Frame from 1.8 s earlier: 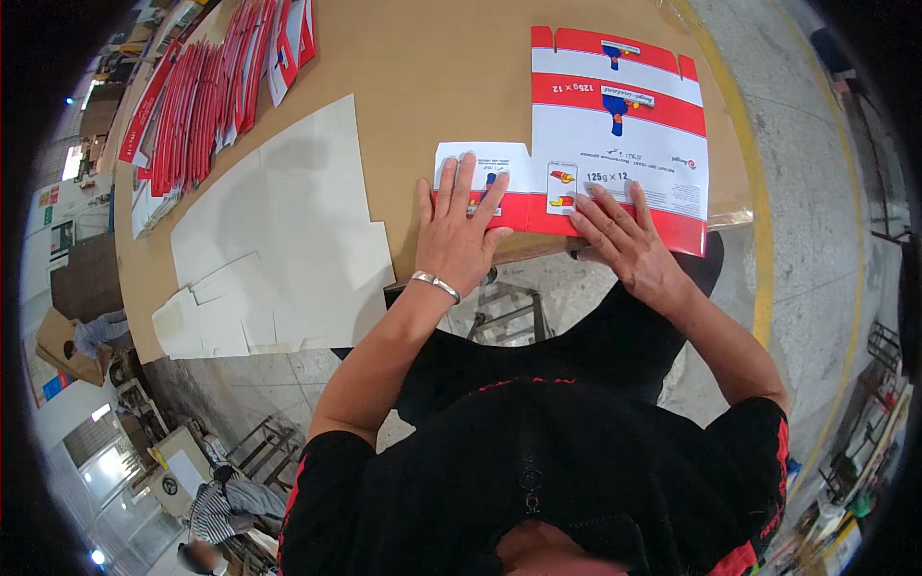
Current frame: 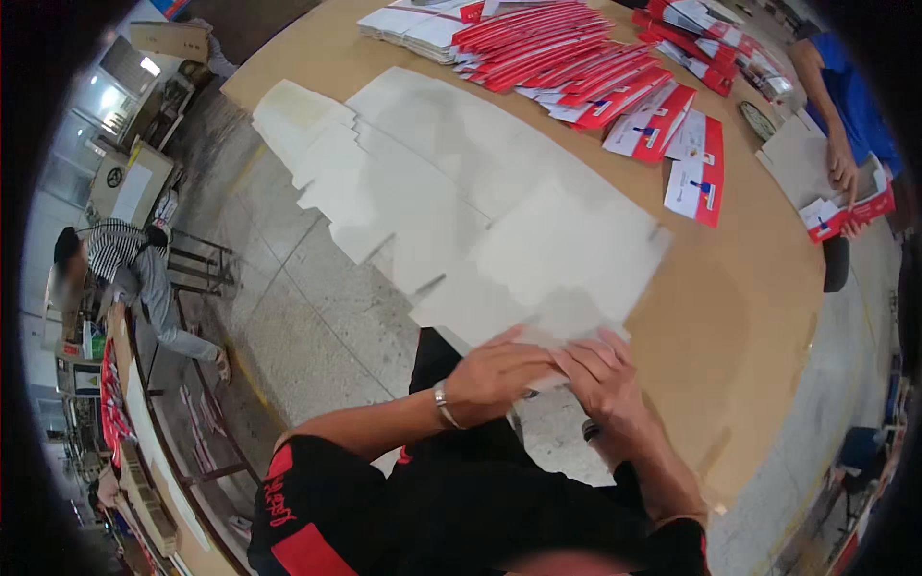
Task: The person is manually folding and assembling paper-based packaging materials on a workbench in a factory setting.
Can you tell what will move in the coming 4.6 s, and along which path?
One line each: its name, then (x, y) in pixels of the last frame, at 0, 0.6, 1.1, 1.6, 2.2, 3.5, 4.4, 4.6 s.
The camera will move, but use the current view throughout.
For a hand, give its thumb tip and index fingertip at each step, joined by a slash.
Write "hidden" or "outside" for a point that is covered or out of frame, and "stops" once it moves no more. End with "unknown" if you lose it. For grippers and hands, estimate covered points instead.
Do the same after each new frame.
red and white printed carton: (519, 259) (684, 425) (694, 416) (682, 446) (704, 395) (712, 406) stops
left hand: (524, 389)/(547, 362) (606, 385)/(613, 377) (651, 433)/(666, 416) (628, 474)/(678, 448) (554, 373)/(584, 374) (620, 325)/(609, 285) (618, 395)/(655, 372) (618, 393)/(654, 371)
right hand: (583, 375)/(577, 343) (694, 520)/(700, 511) (688, 490)/(721, 497) (655, 468)/(646, 461) (711, 464)/(728, 437) (649, 450)/(671, 425) stops

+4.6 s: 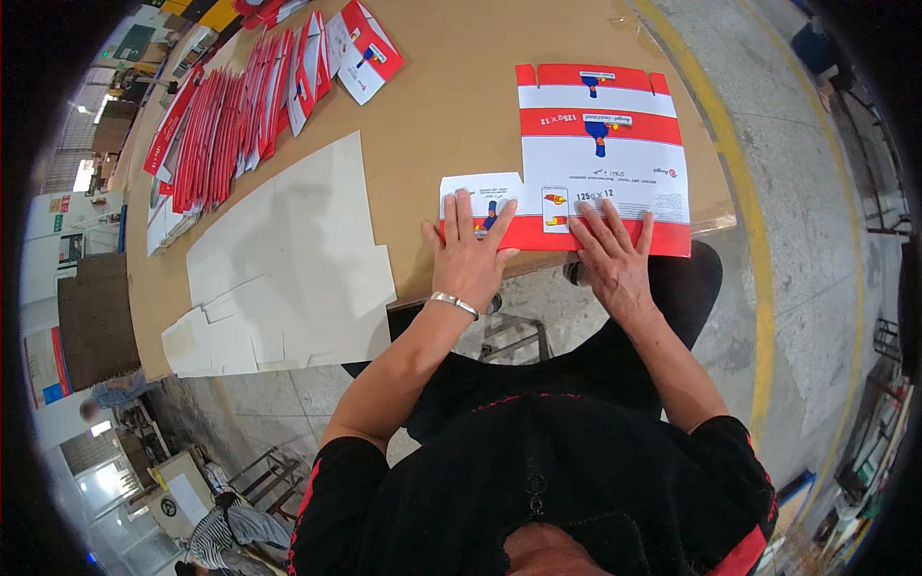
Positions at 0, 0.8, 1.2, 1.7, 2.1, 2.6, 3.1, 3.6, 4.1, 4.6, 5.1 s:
red and white printed carton: (596, 166) (612, 159) (465, 32) (392, 55) stops
red and white printed carton: (288, 265) (288, 265) (288, 265) (306, 257) (492, 224) (557, 210) (568, 190) (657, 206) (553, 172) (568, 165) (584, 170)
left hand: (508, 250)/(507, 203) (554, 323)/(518, 243) (404, 358)/(370, 326) (401, 324)/(388, 299) (447, 311)/(433, 274) (500, 250)/(508, 223) (573, 241)/(569, 199) (606, 309)/(606, 231) (453, 299)/(456, 266) (504, 253)/(472, 199) (396, 249)/(331, 231)
right hand: (585, 253)/(575, 219) (619, 280)/(621, 259) (553, 42)/(545, 34) (442, 275)/(381, 256) (663, 249)/(656, 243) (692, 273)/(705, 243) (681, 258)/(720, 248) (691, 240)/(693, 225) (666, 208)/(650, 176) (583, 256)/(566, 215) (574, 272)/(562, 228)

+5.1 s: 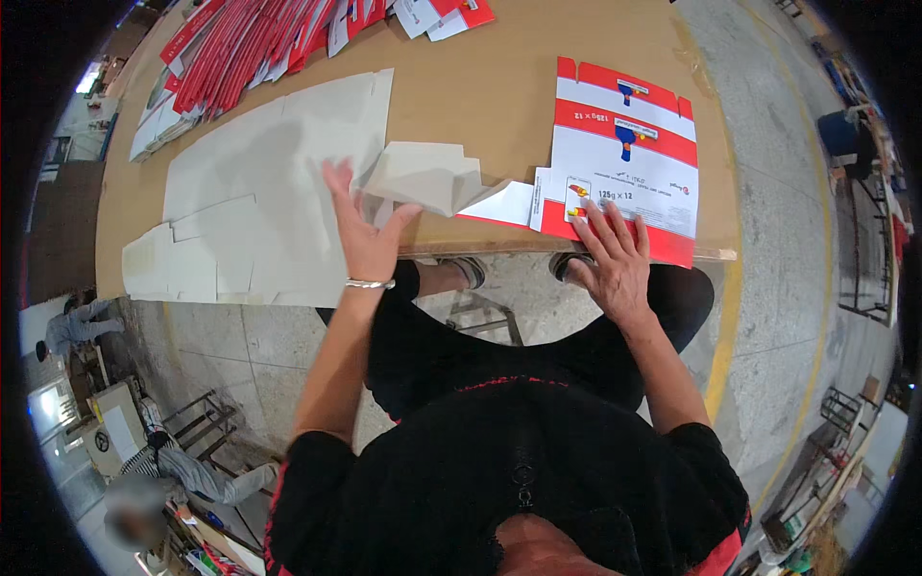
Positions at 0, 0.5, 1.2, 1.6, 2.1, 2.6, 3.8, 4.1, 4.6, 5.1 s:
red and white printed carton: (608, 170) (608, 161) (610, 166) (611, 167) (610, 169) (611, 170) (583, 69) outside (472, 6) (472, 6)
red and white printed carton: (259, 202) (259, 202) (259, 202) (259, 202) (259, 202) (259, 202) (259, 202) (275, 182) (411, 176) (536, 195)
left hand: (406, 196)/(342, 162) (475, 196)/(478, 151) (516, 226)/(527, 180) (516, 226)/(523, 176) (517, 222)/(518, 173) (514, 222)/(521, 174) (387, 301)/(345, 252) (358, 272)/(348, 242) (447, 276)/(428, 234) (496, 215)/(482, 198)
right hand: (573, 263)/(575, 218) (594, 249)/(576, 206) (590, 252)/(572, 211) (592, 255)/(577, 217) (585, 251)/(557, 211) unknown

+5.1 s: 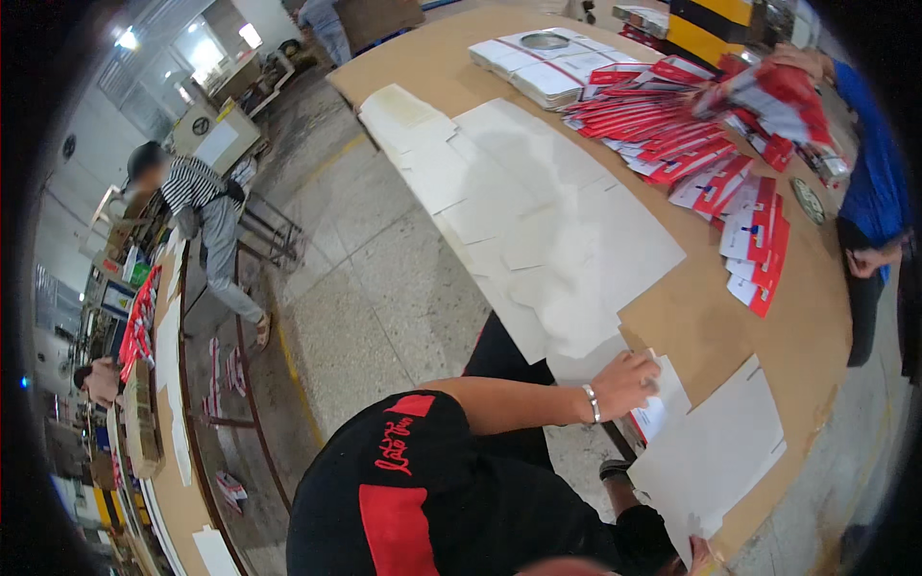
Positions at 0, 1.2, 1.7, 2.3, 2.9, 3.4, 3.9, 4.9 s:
red and white printed carton: (677, 425) (699, 481) (712, 428) (744, 431) (718, 444) stops
left hand: (642, 409)/(647, 391) (611, 506)/(673, 498) (591, 493)/(651, 466) (633, 380)/(635, 377) (593, 408)/(639, 380) (628, 341)/(613, 285) (647, 402)/(684, 394) (653, 429)/(689, 398)
right hand: (693, 534)/(712, 526) (660, 503)/(648, 491) (686, 505)/(711, 482) (703, 509)/(730, 491) (631, 472)/(675, 446) (644, 471)/(685, 447) (668, 467)/(693, 445) (660, 469)/(686, 448)

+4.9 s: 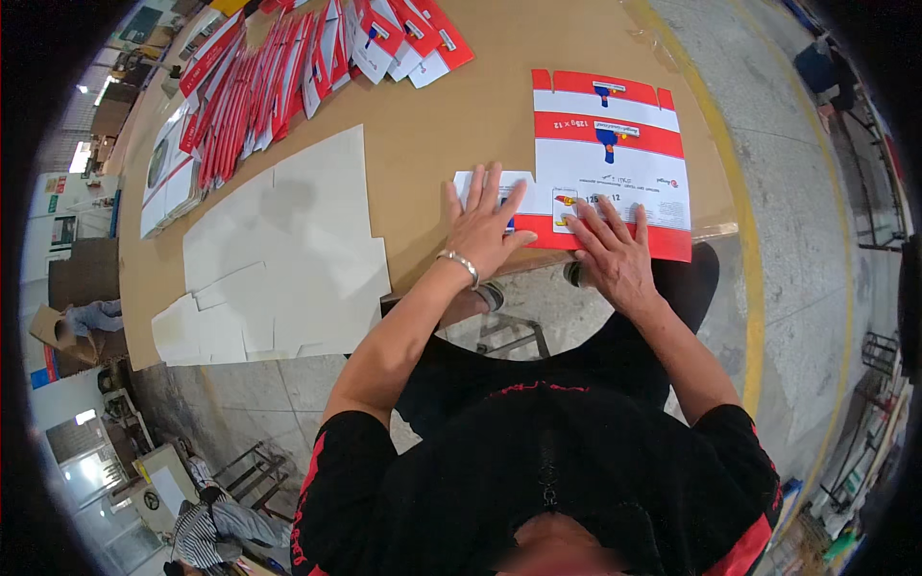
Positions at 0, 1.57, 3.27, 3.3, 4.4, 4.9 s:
red and white printed carton: (602, 170) (489, 26) stops
red and white printed carton: (281, 255) (325, 251) (631, 207) (635, 200) (567, 166) (575, 178)
left hand: (531, 241)/(520, 185) (459, 336)/(438, 299) (593, 289)/(592, 228) (587, 292)/(584, 229) (484, 245)/(473, 216) (415, 288)/(418, 250)
right hand: (581, 254)/(572, 217) (509, 273)/(478, 265) (643, 256)/(644, 244) (654, 252)/(660, 238) (636, 242)/(627, 207) (572, 278)/(566, 229)

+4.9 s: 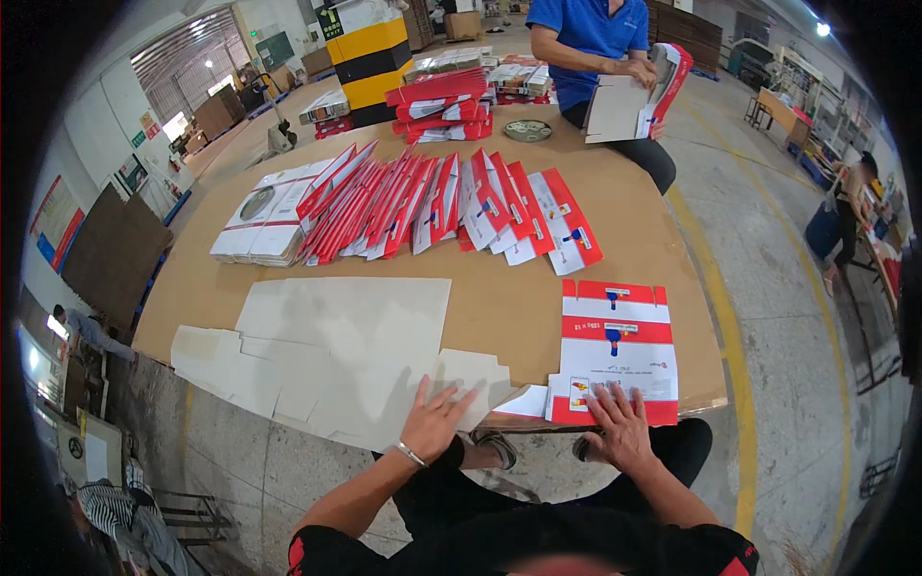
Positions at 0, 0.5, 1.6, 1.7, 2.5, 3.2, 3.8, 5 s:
red and white printed carton: (605, 360) (606, 364) (620, 360) (620, 359) (620, 353) (659, 304) (597, 235) (597, 235)
red and white printed carton: (324, 357) (324, 357) (324, 357) (324, 357) (324, 357) (324, 357) (341, 354) (562, 385)
left hand: (458, 421)/(472, 391) (481, 378)/(456, 360) (536, 413)/(548, 379) (537, 412)/(548, 378) (568, 372)/(560, 333) (470, 444)/(434, 395) (408, 435)/(406, 425) (537, 422)/(537, 406)
right hand: (586, 440)/(590, 400) (589, 439)/(591, 404) (590, 426)/(588, 397) (591, 426)/(589, 396) (596, 430)/(595, 406) (720, 363)/(720, 356) (565, 310)/(572, 278) (667, 443)/(684, 414)

